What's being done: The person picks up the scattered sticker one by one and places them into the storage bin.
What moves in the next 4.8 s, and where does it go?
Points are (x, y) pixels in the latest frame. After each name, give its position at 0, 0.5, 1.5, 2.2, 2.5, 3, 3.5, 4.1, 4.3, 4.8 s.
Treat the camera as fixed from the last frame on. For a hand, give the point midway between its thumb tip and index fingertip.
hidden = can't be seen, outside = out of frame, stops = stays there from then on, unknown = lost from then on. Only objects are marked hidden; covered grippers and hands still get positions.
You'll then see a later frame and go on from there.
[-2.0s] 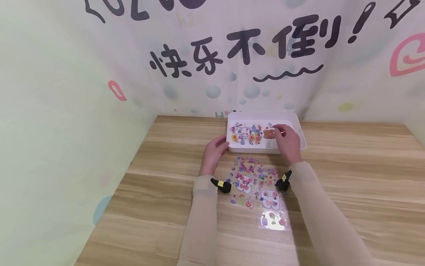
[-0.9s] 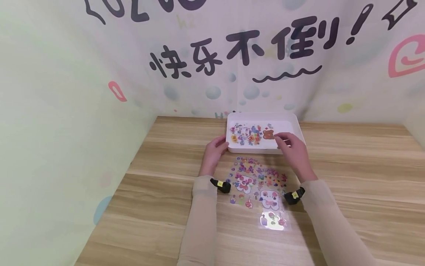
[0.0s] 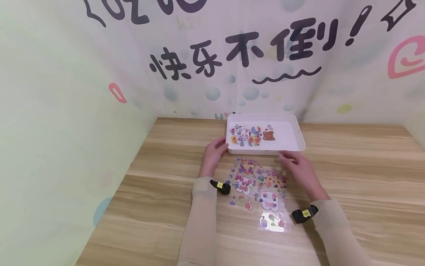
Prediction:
clear sheet of small colorful stickers: (266, 178) (266, 178) (266, 177) (266, 177) (266, 177) (269, 177) (270, 178) (272, 177) (272, 175) (271, 171)
right hand: (279, 154) (273, 162) (270, 176) (275, 177) (274, 177) (279, 170) (281, 172) (284, 166) (285, 164) (289, 160)

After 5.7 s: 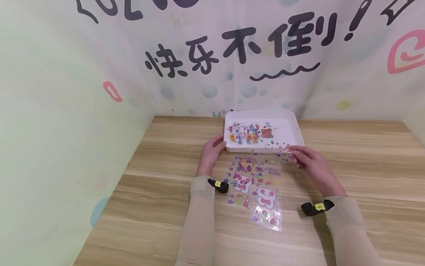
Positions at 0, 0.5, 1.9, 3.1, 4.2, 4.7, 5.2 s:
clear sheet of small colorful stickers: (270, 149) (269, 141) (265, 131) (255, 128) (248, 127) (246, 129) (245, 130)
right hand: (292, 150) (291, 148) (284, 137) (274, 129) (266, 126) (264, 129) (261, 132)

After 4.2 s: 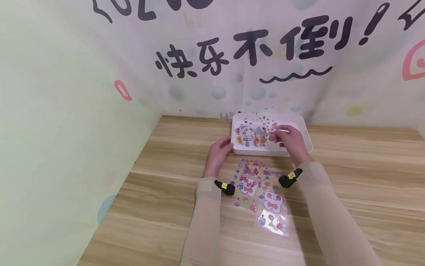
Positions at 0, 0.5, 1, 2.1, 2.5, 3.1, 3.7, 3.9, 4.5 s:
clear sheet of small colorful stickers: (256, 129) (254, 131) (253, 132) (251, 135) stops
right hand: (275, 129) (273, 132) (269, 135) (265, 140) (266, 140) (263, 142) (266, 139) stops

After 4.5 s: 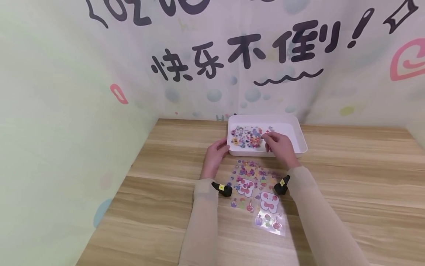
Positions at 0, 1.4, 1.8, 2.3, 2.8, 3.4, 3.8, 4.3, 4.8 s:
right hand: (262, 137) (289, 147) (291, 151) (282, 156) (278, 163) (275, 175) (276, 179) (275, 180) (277, 176)

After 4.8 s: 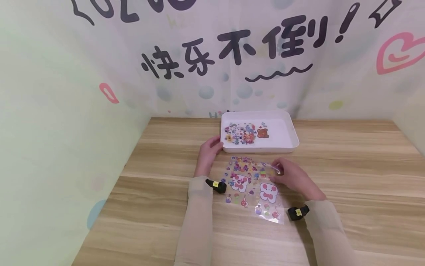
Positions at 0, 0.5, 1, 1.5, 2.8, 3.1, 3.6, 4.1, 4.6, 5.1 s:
clear sticker sheet with white bunny and purple lettering: (268, 193) (268, 192) (269, 193) (268, 191) (268, 190) (269, 188) (272, 184) (270, 178) stops
right hand: (270, 172) (272, 170) (275, 168) (275, 166) (277, 162) (280, 161) (286, 159) (288, 158) stops

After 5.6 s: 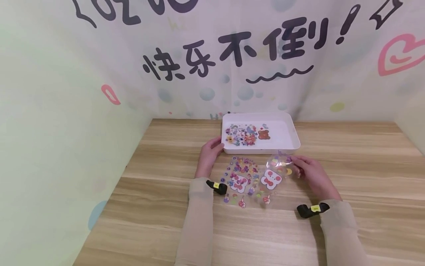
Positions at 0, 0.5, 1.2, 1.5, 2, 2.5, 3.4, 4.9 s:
clear sticker sheet with white bunny and purple lettering: (271, 179) (270, 173) (265, 150) (266, 143) (269, 139) (264, 134) (256, 125) (245, 129)
right hand: (290, 159) (291, 157) (291, 154) (291, 150) (295, 144) (294, 138) (283, 129) (266, 128)

